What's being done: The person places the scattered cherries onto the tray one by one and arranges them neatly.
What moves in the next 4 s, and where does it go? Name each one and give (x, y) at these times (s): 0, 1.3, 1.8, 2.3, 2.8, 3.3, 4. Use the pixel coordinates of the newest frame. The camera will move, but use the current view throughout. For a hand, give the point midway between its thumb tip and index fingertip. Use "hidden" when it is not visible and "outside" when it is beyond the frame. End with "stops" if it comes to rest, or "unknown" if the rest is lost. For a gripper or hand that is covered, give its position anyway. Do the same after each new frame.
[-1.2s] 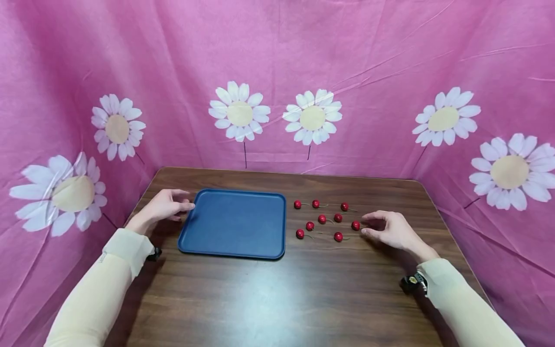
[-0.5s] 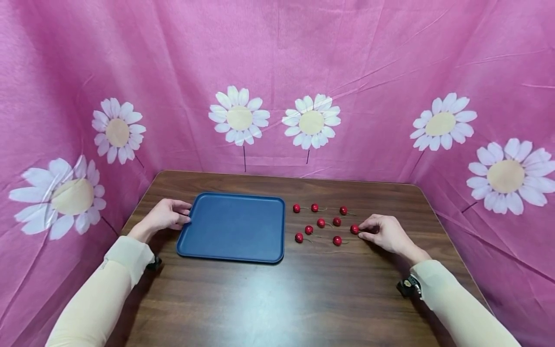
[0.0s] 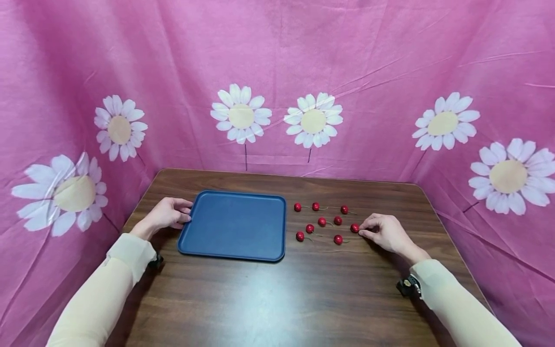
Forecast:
red cherry: (355, 228) (331, 206) (307, 198) (280, 195) (257, 195) (234, 201) (218, 205)
right hand: (367, 233) (343, 209) (317, 202) (290, 198) (265, 198) (241, 204) (225, 207)

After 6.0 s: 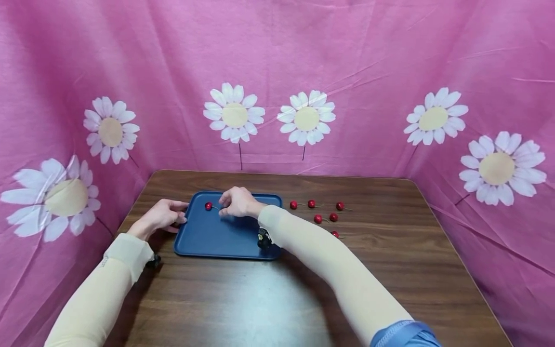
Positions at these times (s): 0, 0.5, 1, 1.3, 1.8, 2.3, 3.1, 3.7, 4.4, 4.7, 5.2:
right hand: (222, 210) (226, 208) (243, 214) (258, 213) (280, 212) (306, 209) (341, 205) (352, 206) stops

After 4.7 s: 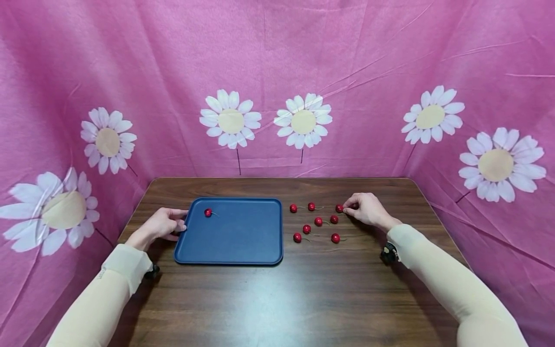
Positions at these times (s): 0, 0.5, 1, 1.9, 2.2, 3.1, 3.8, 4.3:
red cherry: (339, 208) (337, 208) (334, 203) (305, 190) (292, 189) (259, 194) (240, 199) (234, 208)
right hand: (351, 211) (350, 210) (346, 204) (316, 193) (303, 192) (269, 196) (249, 201) (243, 209)

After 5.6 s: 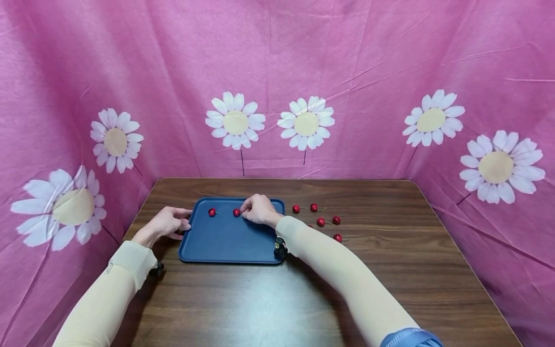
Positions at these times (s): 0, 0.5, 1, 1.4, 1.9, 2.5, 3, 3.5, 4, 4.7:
right hand: (245, 216) (245, 214) (254, 209) (274, 206) (306, 197) (336, 210) (347, 218) (344, 220) stops

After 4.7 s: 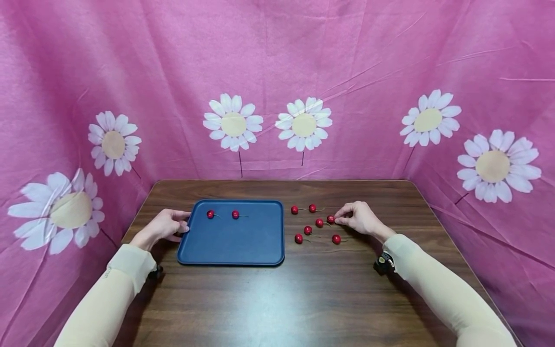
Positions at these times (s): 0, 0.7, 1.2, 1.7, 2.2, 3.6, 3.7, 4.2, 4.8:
red cherry: (330, 219) (319, 209) (305, 202) (285, 199) (271, 205) (261, 215) stops
right hand: (342, 222) (329, 211) (316, 205) (295, 202) (281, 208) (269, 216) (269, 216) (268, 216) (271, 208)

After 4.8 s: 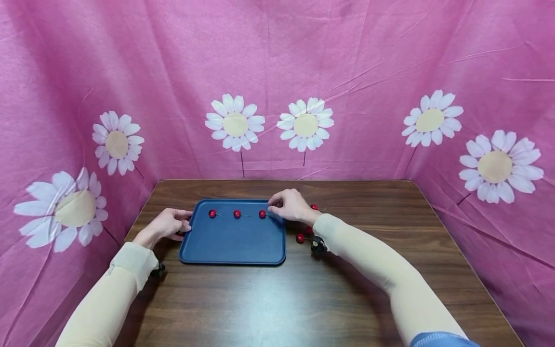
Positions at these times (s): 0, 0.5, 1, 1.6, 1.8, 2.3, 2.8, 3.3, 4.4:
red cherry: (315, 207) (315, 207) (315, 207) (315, 207) (315, 207) (314, 208) (311, 208) (311, 206) (290, 200)
right hand: (273, 208) (286, 207) (304, 204) (325, 206) (326, 209) (323, 212) (322, 212) (322, 211) (301, 206)

